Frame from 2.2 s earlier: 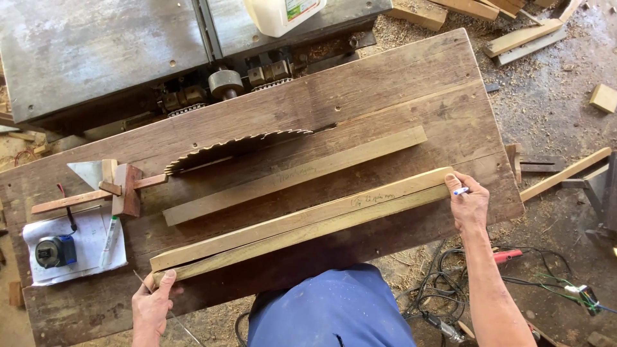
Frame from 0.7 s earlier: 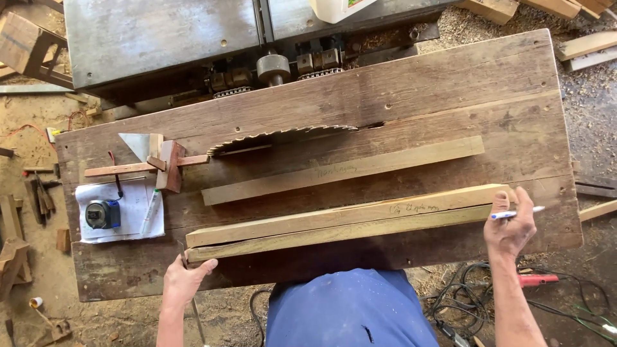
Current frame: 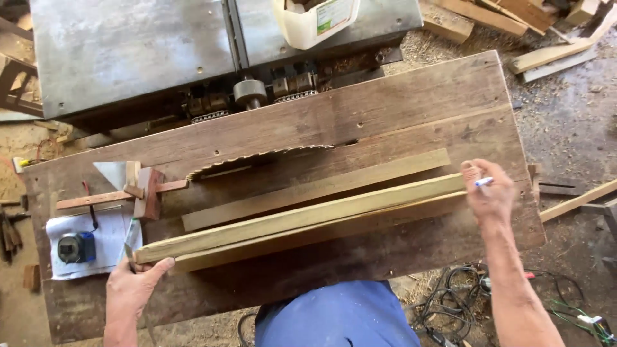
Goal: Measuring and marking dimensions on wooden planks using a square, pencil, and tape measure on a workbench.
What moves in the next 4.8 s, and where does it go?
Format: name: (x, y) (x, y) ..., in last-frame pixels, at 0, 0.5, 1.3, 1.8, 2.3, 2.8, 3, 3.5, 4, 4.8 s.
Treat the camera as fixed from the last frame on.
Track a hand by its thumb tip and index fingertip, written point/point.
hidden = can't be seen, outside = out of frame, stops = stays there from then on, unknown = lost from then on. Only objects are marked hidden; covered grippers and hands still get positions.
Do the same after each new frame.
greenish wooden plank: (304, 217) (314, 214) (339, 212) (325, 214) (325, 216) (318, 216) (318, 216) (309, 221) (328, 215) (326, 214)
tan wooden plank with handwriting: (313, 235) (313, 235) (341, 227) (328, 230) (328, 230) (321, 232) (321, 232) (311, 236) (331, 232) (331, 236)
white and blue pen: (484, 181) (476, 189) (436, 213) (410, 229) (381, 214) (391, 223) (491, 208) (483, 212) (484, 214) (435, 254)
metal try square: (141, 299) (161, 259) (161, 330) (143, 310) (199, 275) (183, 310) (160, 267) (149, 273) outside (242, 310)
left hand: (170, 260)/(150, 271) (189, 259)/(157, 257) (178, 275)/(164, 253) (217, 277)/(202, 236) (263, 260)/(255, 225) (262, 260)/(247, 221) (175, 268)/(156, 255) (172, 269)/(163, 262) (181, 268)/(171, 260) (251, 309)/(241, 293)
right hand: (464, 167)/(472, 163) (458, 176)/(465, 174) (475, 183)/(479, 194) (392, 232)/(399, 187) (379, 226)/(361, 201) (371, 238)/(373, 193) (467, 198)/(494, 181) (463, 203)/(475, 187) (472, 220)/(472, 190) (424, 235)/(418, 223)

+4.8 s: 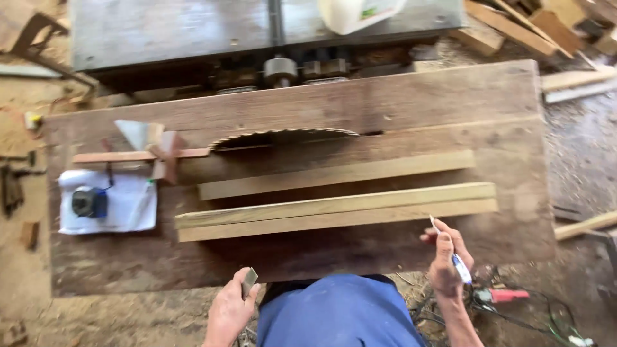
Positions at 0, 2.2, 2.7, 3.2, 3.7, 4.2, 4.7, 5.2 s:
white and blue pen: (452, 253) (318, 298) (295, 296) (341, 247) (173, 247) (129, 217) (149, 196) (148, 206)
metal try square: (248, 287) (228, 307) (189, 274) (254, 260) (134, 246) (136, 237) stops
white paper notebook: (111, 201) (111, 201) (111, 201) (111, 201) (111, 201) (107, 197) (120, 204) (129, 200)
black and blue tape measure: (89, 202) (89, 202) (89, 202) (89, 202) (89, 202) (89, 202) (89, 202) (52, 179)
left hand: (256, 287)/(248, 271) (303, 300)/(273, 256) (263, 263)/(266, 232) (209, 268)/(222, 252) (121, 261)/(109, 237) (65, 196)/(54, 171) (79, 235)/(70, 215) (70, 189)/(48, 164)
right hand: (444, 233)/(437, 221) (299, 309)/(298, 287) (272, 273)/(269, 276) (323, 236)/(326, 238) (160, 239)/(165, 236) (125, 231)/(116, 205) (154, 201)/(141, 194) (145, 217)/(140, 210)

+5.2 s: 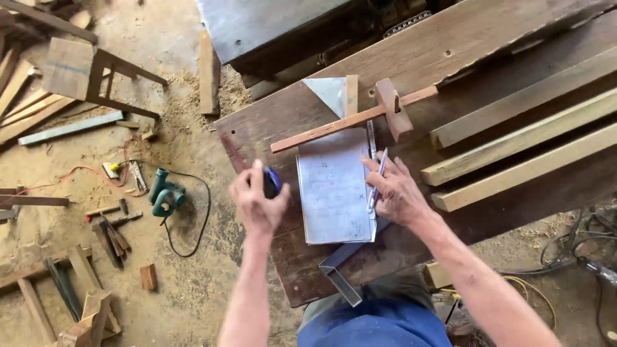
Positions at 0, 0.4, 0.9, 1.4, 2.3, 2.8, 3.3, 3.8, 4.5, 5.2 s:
white and blue pen: (378, 180) (376, 213) (329, 260) (343, 236) (340, 248) (322, 232) (323, 225) stops
left hand: (287, 188)/(266, 164) (325, 241)/(313, 215) (319, 243)/(316, 222) (322, 241)/(316, 222) (321, 239)/(315, 222) (310, 235)/(315, 223) (309, 240)/(316, 221) stops
right hand: (376, 194)/(373, 187) (354, 223)/(370, 210) (323, 245)/(329, 246) (331, 232)/(339, 236) (325, 242)/(335, 244) (316, 234)/(314, 226) (324, 232)/(318, 229) stops

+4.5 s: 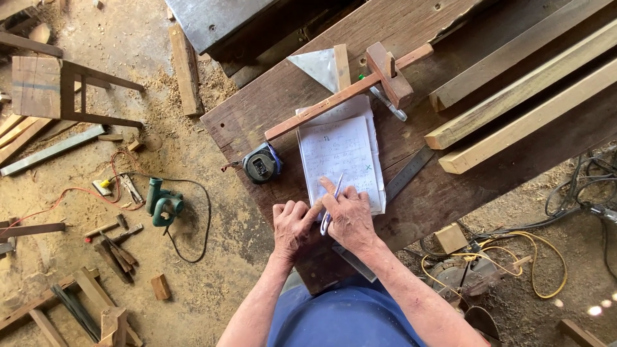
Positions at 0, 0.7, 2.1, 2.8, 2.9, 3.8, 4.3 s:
white and blue pen: (332, 204) (331, 205) (337, 205) (370, 205) stops
left hand: (318, 222)/(323, 203) (314, 223)/(323, 202) (323, 221)/(323, 202) (331, 217)/(322, 202) stops
right hand: (332, 209)/(328, 208) (332, 211)/(328, 207) (337, 208)/(335, 207) (361, 208)/(363, 211) stops

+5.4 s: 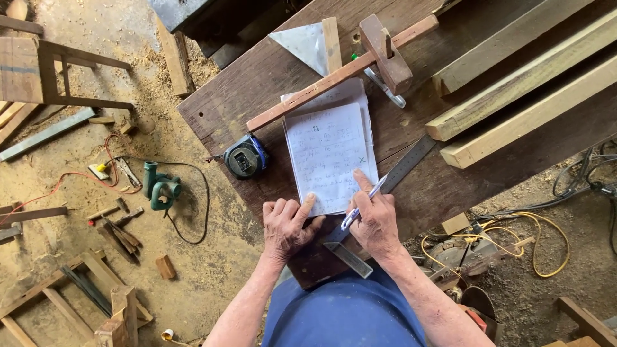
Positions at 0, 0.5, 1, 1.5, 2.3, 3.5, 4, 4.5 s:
white and blue pen: (363, 201) (364, 201) (363, 201) (364, 202) (348, 202) (358, 207) (356, 199) (361, 196)
metal try square: (392, 178) (392, 178) (392, 178) (392, 178) (392, 178) (392, 178) (400, 175) (342, 272)
left hand: (323, 215)/(314, 197) (324, 215)/(313, 197) (323, 215)/(314, 196) (324, 215)/(314, 197) (325, 217)/(314, 199) (323, 219)/(313, 202) (352, 250)/(341, 236) (309, 291)/(309, 272)
right hand: (354, 200)/(357, 208) (353, 200)/(357, 207) (352, 201)/(357, 208) (353, 200)/(357, 208) (346, 204)/(345, 207) (356, 219)/(355, 215) (353, 211)/(359, 198) (355, 205)/(361, 196)

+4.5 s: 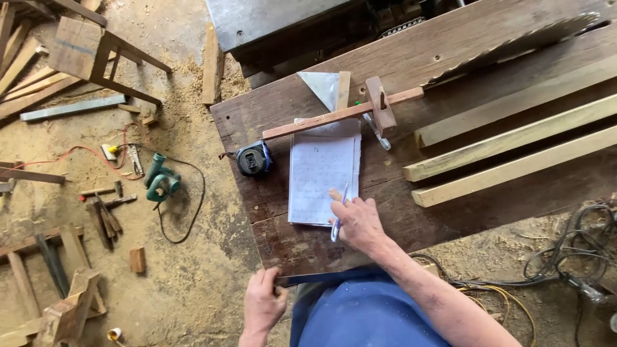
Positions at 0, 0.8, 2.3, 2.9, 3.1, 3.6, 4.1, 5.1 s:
white and blue pen: (339, 214) (345, 221) (347, 216) (346, 219) (346, 217) (350, 213) (353, 212) (398, 142)
metal try square: (308, 279) (266, 224) (289, 216) (285, 210) (281, 212) (284, 210) (313, 195) (319, 197)
left hand: (275, 290)/(280, 272) (248, 268)/(244, 267) (273, 260)/(271, 264) (256, 255)/(259, 249) (253, 256)/(255, 250) (256, 255)/(258, 249) (293, 240)/(296, 230) (298, 241)/(301, 228)
right hand: (333, 221)/(340, 214) (353, 224)/(347, 220) (350, 222)/(346, 220) (347, 221)/(345, 220) (343, 219)/(346, 219) (342, 220)/(348, 216) (342, 221)/(349, 216) (384, 144)/(387, 148)

